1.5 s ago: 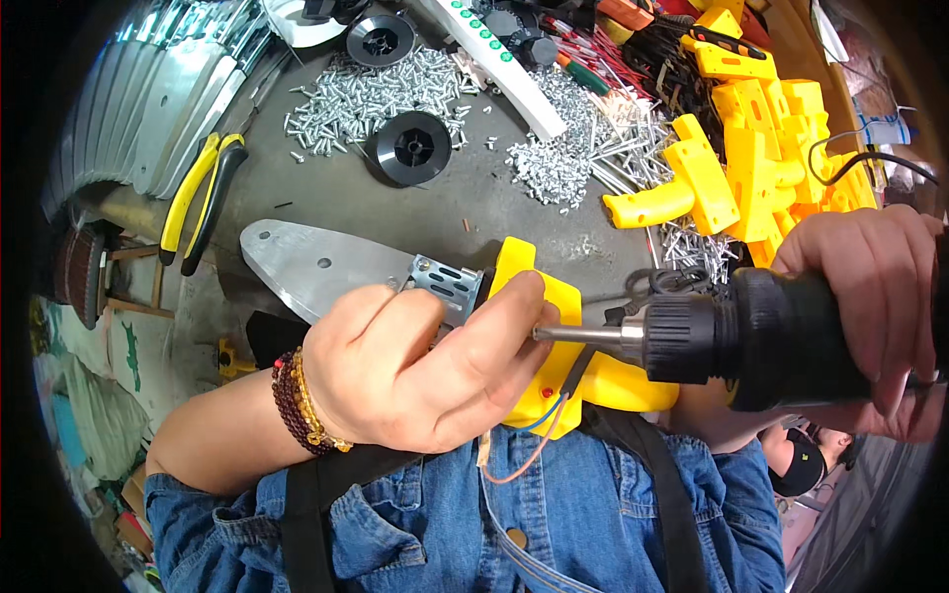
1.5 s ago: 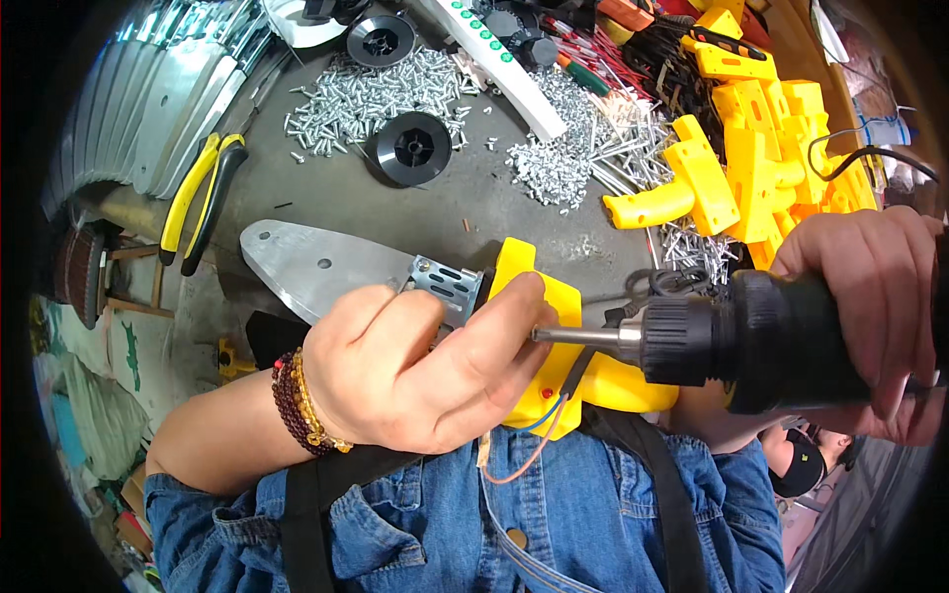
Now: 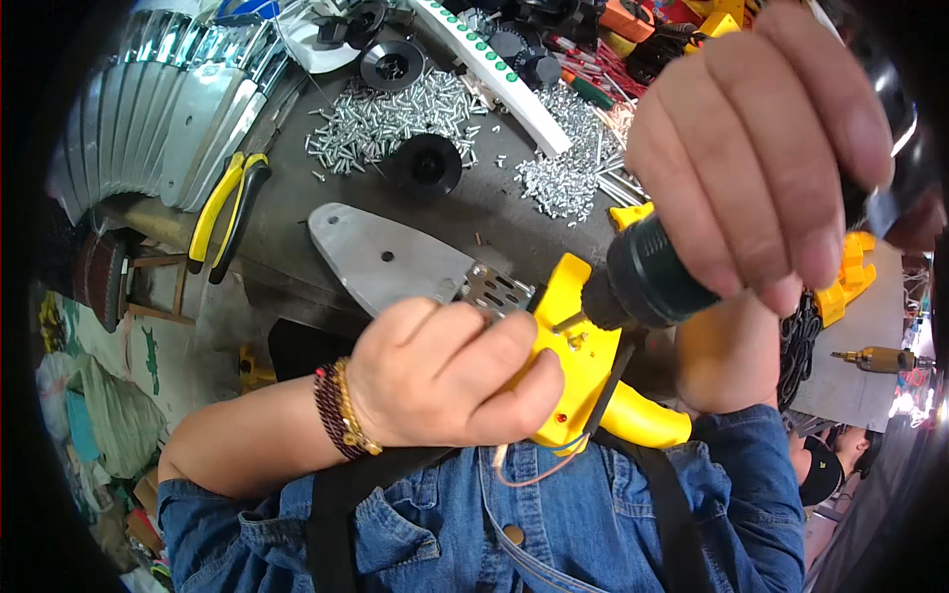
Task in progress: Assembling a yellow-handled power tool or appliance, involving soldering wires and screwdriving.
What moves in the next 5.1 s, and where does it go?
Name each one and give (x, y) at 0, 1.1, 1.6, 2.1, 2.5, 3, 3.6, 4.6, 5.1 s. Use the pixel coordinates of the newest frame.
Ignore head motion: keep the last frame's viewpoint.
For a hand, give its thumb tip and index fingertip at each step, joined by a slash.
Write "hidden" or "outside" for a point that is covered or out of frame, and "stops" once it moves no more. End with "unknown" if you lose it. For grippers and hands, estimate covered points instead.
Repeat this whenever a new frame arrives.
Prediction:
black electric screwdriver: (697, 245) (792, 458) (809, 448) (804, 433) (776, 440) (772, 449) (796, 438) (893, 354) (820, 355)
yellow tool body with metal heating plate: (541, 319) (546, 305) (546, 305) (546, 305) (546, 305) (546, 305) (540, 316) (515, 317) (491, 296)
black power cord: (620, 363) (620, 363) (620, 363) (620, 363) (620, 363) (620, 363) (620, 363) (711, 312) (669, 267)
left hand: (510, 360)/(540, 351) (492, 112)/(488, 100) (618, 367)/(605, 352) (619, 361)/(602, 359) (603, 338)/(592, 341) (604, 361)/(598, 353) (490, 372)/(559, 259) (493, 390)/(537, 278) (457, 290)/(486, 219)
right hand: (871, 208)/(825, 195) (831, 533)/(871, 460) (847, 561)/(904, 470) unknown

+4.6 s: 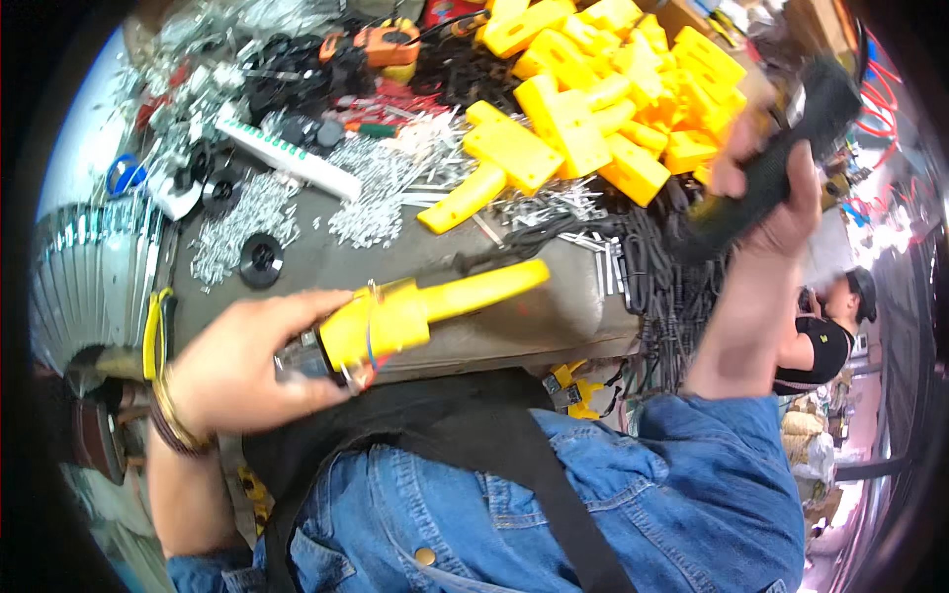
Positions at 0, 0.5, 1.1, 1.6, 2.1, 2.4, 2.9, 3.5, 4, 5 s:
black electric screwdriver: (767, 170) (737, 234) (722, 239) stops
yellow tool body with metal heating plate: (338, 338) (342, 332) (334, 334) (330, 334) (327, 334) (318, 330) (308, 328) (302, 331) (301, 332) (310, 326)
black power cord: (497, 255) (465, 238) (505, 216) (515, 304) (514, 293) (501, 288) (498, 280) (467, 260) stops
left hand: (352, 401)/(352, 302) (314, 338)/(319, 275) (364, 395)/(323, 276) (342, 380)/(344, 312) (334, 374)/(333, 310) (324, 372)/(324, 306) (315, 369)/(311, 303) (352, 379)/(234, 252) (350, 376)/(243, 251) (352, 417)/(341, 382)
right hand: (802, 143)/(755, 112) (740, 204)/(761, 194) (518, 227)/(512, 210) (537, 297)/(513, 283) (544, 290)/(513, 278) (534, 284)/(501, 270) (536, 273)/(500, 263) (348, 367)/(299, 278) (335, 396)/(326, 319) (329, 358)/(321, 316)

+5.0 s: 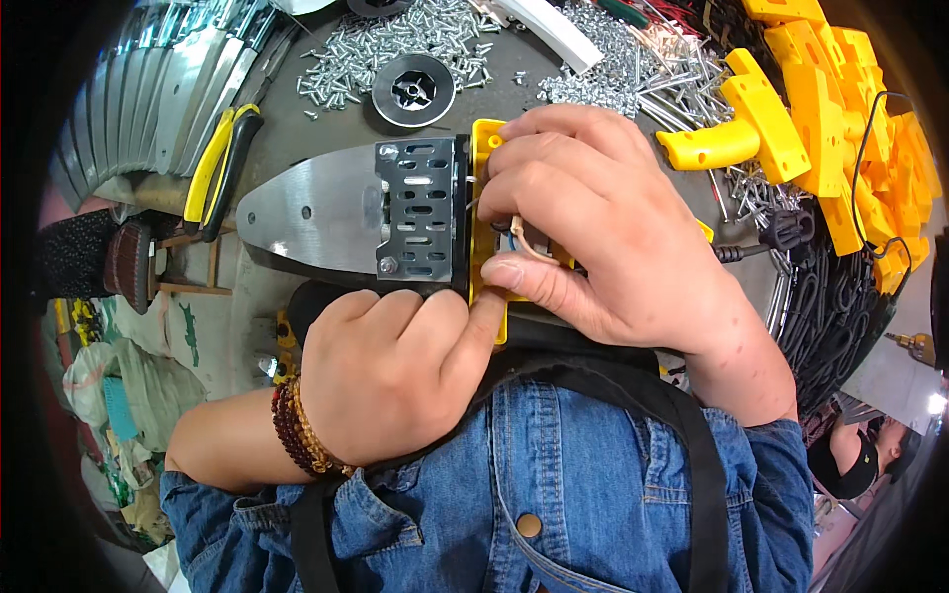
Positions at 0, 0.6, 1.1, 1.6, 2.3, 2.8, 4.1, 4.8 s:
yellow tool body with metal heating plate: (474, 212) (466, 213) (475, 220) (484, 216) (480, 197) (478, 180) (459, 205) (471, 197)
yellow handle cover half: (753, 130) (753, 130) (753, 130) (753, 130) (753, 130) (753, 130) (733, 109) (844, 229)
black power cord: (734, 254) (734, 254) (752, 248) (768, 244) (767, 234) (762, 254) (700, 267) (700, 267)
left hand: (472, 348)/(480, 300) (462, 340)/(472, 317) (519, 299)/(524, 166) (560, 299)/(586, 197) (518, 260)/(576, 238) (546, 263)/(577, 237) (584, 340)/(652, 259) (596, 333)/(659, 251)
right hand: (493, 271)/(504, 206) (485, 282)/(487, 216) (596, 226)/(607, 198) (579, 299)/(559, 238) (641, 221)/(625, 201) (640, 232)/(630, 216) (739, 158)/(747, 140) (901, 286)/(861, 179)

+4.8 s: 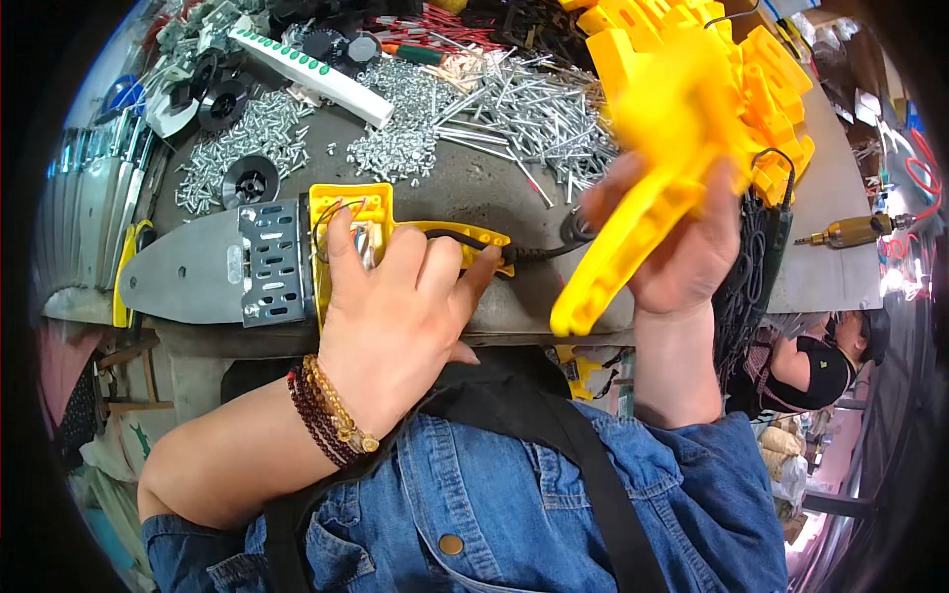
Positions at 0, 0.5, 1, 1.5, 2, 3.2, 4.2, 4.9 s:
yellow tool body with metal heating plate: (316, 259) (330, 253) (331, 248) (331, 251) (333, 248) (304, 313) (304, 282) (302, 266)
yellow handle cover half: (667, 163) (547, 183) (569, 180) (655, 230) (646, 209) (385, 285) (370, 228) (380, 191)
left hand: (459, 346)/(485, 256) (459, 348)/(499, 260) (459, 344)/(496, 256) (458, 341)/(496, 254) (464, 341)/(499, 254) (337, 330)/(323, 235) (338, 245)/(341, 179) (329, 236)/(331, 160)
right hand: (741, 181)/(651, 106) (620, 202)/(606, 195) (563, 143)/(544, 134) (542, 262)/(554, 186) (533, 249)/(552, 178) (461, 285)/(444, 237) (400, 147)/(439, 174) (257, 312)/(346, 376)

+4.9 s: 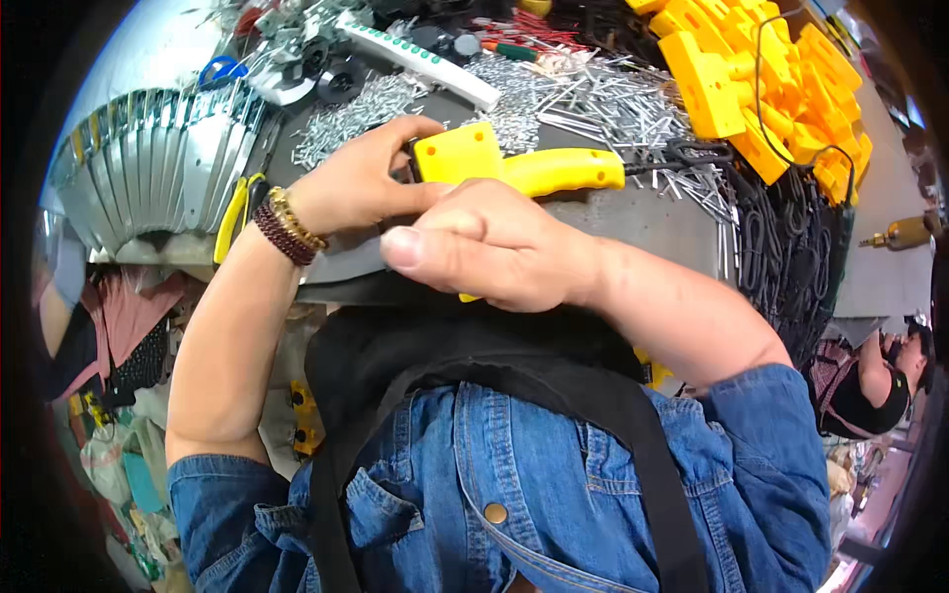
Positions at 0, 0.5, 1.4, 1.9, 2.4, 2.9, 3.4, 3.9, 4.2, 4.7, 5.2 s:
yellow tool body with metal heating plate: (412, 222) (430, 230) (424, 216) (418, 228) (421, 219) stops
yellow handle cover half: (482, 166) (502, 206) (497, 197) (479, 208) (463, 195) stops
long silver screw: hidden hidden (541, 227) (516, 232) (508, 225) (499, 218) stops
small silver screw: hidden hidden hidden hidden hidden hidden (372, 138) (433, 164) (419, 162) stops
left hand: (437, 199)/(437, 140) (513, 160)/(519, 124) (513, 135)/(555, 76) (539, 146)/(585, 116) (507, 159)/(514, 137) (326, 171)/(309, 158) (358, 147)/(348, 134) (433, 176)/(431, 157) (385, 170)/(392, 141) (335, 164)/(326, 153) (429, 245)/(431, 243)
right hand: (416, 193)/(461, 284) (629, 172)/(636, 158) (587, 241)/(574, 228) (543, 245)/(529, 228) (548, 55)/(540, 44) (394, 121)/(385, 108) (436, 78)/(437, 74) (502, 154)/(483, 145) (493, 143)/(475, 132) (447, 104)/(450, 94) (545, 277)/(513, 260)

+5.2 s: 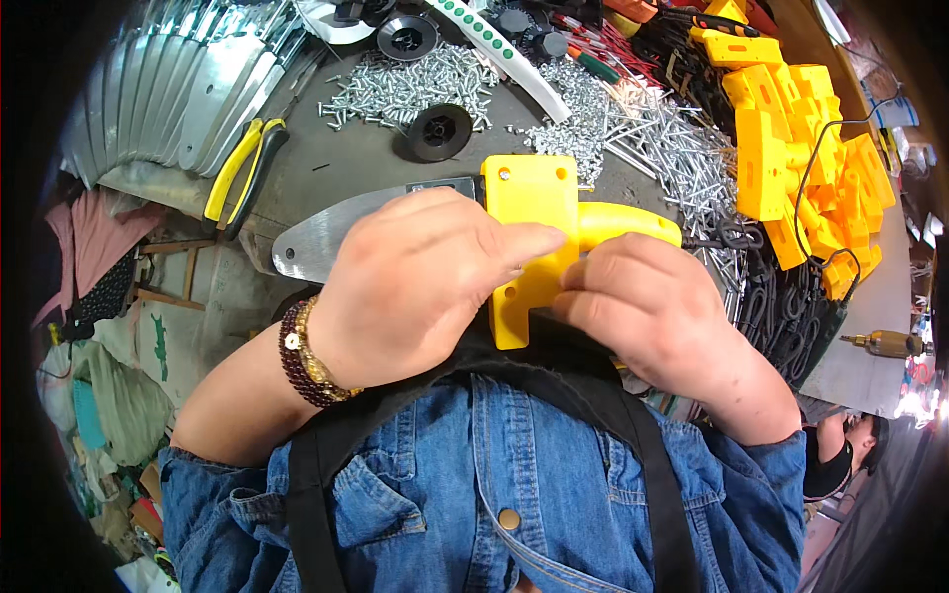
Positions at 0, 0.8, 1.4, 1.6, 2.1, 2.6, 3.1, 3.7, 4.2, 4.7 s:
black electric screwdriver: (823, 337) (823, 337) (823, 337) (823, 337) (823, 337) (868, 381) (836, 309) (829, 292) (832, 274) (838, 285)
yellow tool body with metal heating plate: (482, 230) (482, 230) (482, 230) (482, 230) (456, 248) (464, 215) (461, 214) (457, 214) (456, 219) (463, 199)
yellow handle cover half: (546, 219) (546, 219) (546, 219) (546, 219) (535, 257) (541, 234) (536, 227) (527, 228) stops
left hand: (485, 268)/(493, 272) (406, 240)/(420, 216) (478, 143)/(491, 139) (646, 203)/(642, 188) (615, 199)/(617, 186) (626, 258)/(637, 218) (618, 256)/(635, 225) (616, 252)/(614, 233) (614, 260)/(626, 211) (617, 257)/(618, 215)
right hand: (586, 326)/(567, 306) (486, 134)/(499, 122) (692, 226)/(689, 208) (667, 254)/(671, 239) (797, 288)/(808, 278) (872, 357)/(872, 349) (843, 325)/(870, 241) (823, 301)/(831, 205) (842, 279)/(852, 188) (839, 293)/(839, 197)

